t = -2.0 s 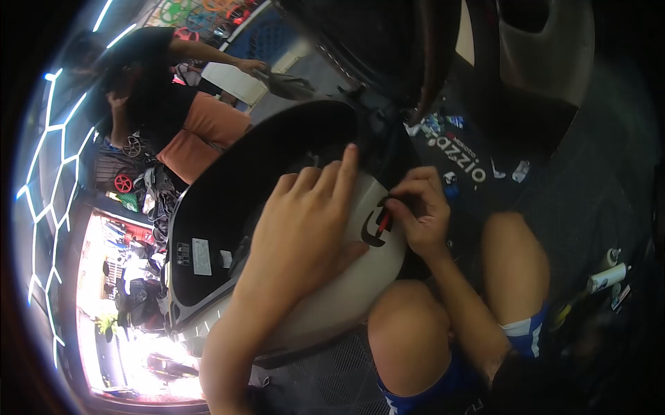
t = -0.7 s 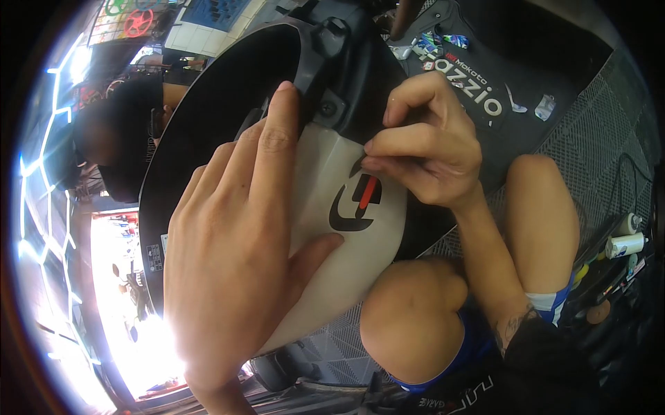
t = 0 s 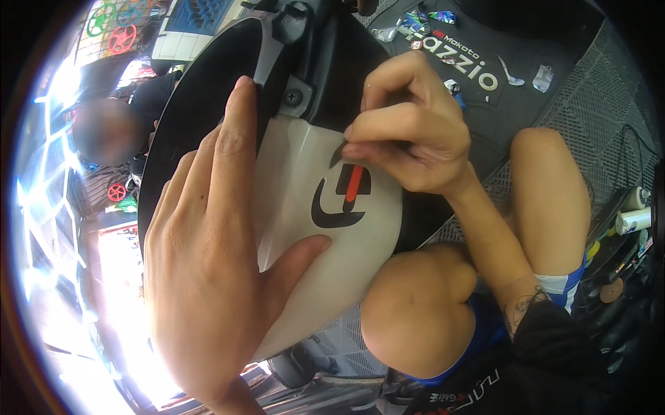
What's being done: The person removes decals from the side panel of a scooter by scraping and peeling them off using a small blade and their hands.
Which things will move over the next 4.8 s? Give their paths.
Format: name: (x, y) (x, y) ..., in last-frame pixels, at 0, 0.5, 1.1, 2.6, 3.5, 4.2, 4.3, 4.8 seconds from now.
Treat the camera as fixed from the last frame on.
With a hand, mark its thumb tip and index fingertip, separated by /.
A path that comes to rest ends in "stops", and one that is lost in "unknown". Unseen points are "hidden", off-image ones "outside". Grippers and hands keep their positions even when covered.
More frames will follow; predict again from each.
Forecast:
left hand: (299, 219)/(251, 78) (300, 220)/(254, 77) (295, 232)/(247, 81) (295, 265)/(202, 148) (303, 260)/(215, 152) (302, 252)/(215, 148) (305, 253)/(217, 145) (320, 228)/(233, 117)
right hand: (343, 155)/(351, 133) (345, 154)/(351, 135) (343, 163)/(351, 145) (362, 168)/(356, 164) (354, 184)/(348, 188) (350, 190)/(342, 184) (348, 193)/(338, 188) (342, 191)/(335, 196)

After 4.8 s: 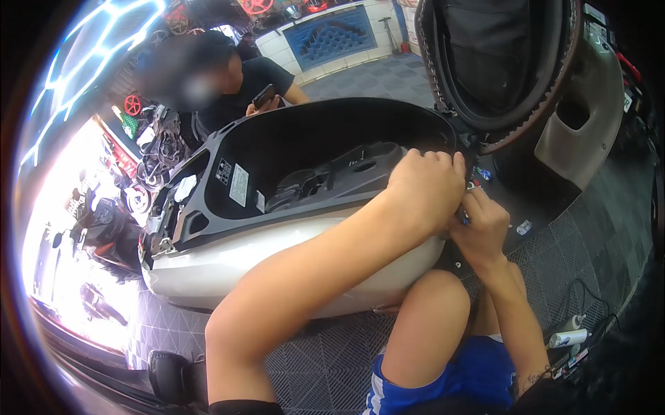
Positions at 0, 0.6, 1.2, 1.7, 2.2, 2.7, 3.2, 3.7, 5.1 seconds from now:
right hand: (456, 207)/(459, 204) (465, 212)/(468, 202) (455, 209)/(460, 208) (467, 212)/(470, 203) (459, 213)/(460, 207) (455, 211)/(458, 208) (460, 216)/(466, 208) (466, 221)/(465, 208) (459, 216)/(467, 212)

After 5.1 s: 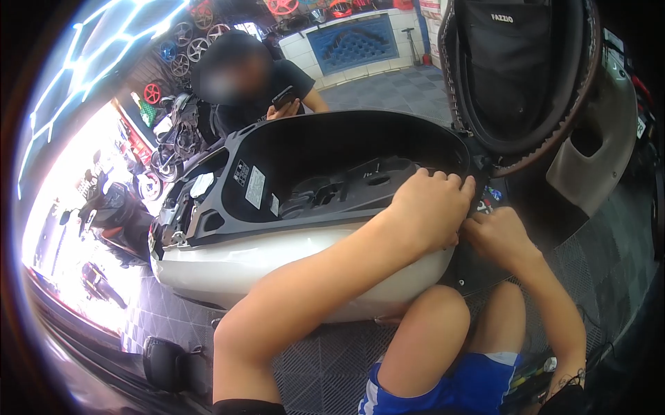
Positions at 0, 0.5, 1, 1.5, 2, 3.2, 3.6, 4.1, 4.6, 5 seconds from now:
small dark scraper blade: hidden hidden hidden hidden hidden hidden (490, 259) (490, 264) (490, 269) (502, 269)
left hand: (448, 240)/(463, 179) (449, 240)/(463, 179) (450, 237)/(464, 181) (447, 235)/(462, 184) (449, 235)/(456, 195) (445, 236)/(455, 186) (445, 232)/(458, 184) (447, 223)/(460, 182) (453, 223)/(465, 179) (459, 222)/(472, 178)
right hand: (466, 236)/(474, 233) (466, 235)/(469, 229) (461, 239)/(463, 235) (464, 245)/(475, 239) (463, 238)/(468, 235) (460, 241)/(462, 240) (463, 237)/(465, 256) (448, 248)/(450, 261) (463, 246)/(468, 267) (474, 245)/(479, 265)

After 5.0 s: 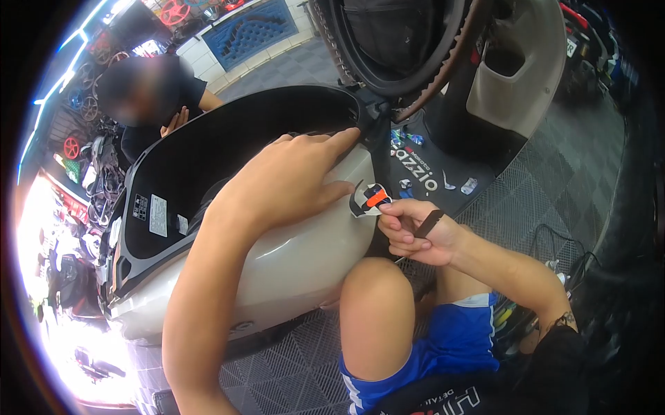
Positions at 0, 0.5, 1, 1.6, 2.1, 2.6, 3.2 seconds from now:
black and red logo decal: (371, 199) (467, 190) (421, 213) hidden hidden hidden hidden
small dark scraper blade: (428, 223) (507, 241) hidden hidden hidden hidden (396, 212)
left hand: (346, 187)/(352, 132) (363, 163)/(359, 128) (363, 177)/(366, 141) (337, 154)/(333, 108) (319, 159)/(312, 123) (314, 160)/(310, 134) (313, 158)/(303, 141)
right hand: (386, 204)/(398, 225) (479, 202)/(484, 240) (417, 215)/(431, 227) (395, 202)/(392, 188) (357, 204)/(361, 189) (367, 208)/(363, 196) (380, 181)/(387, 175)

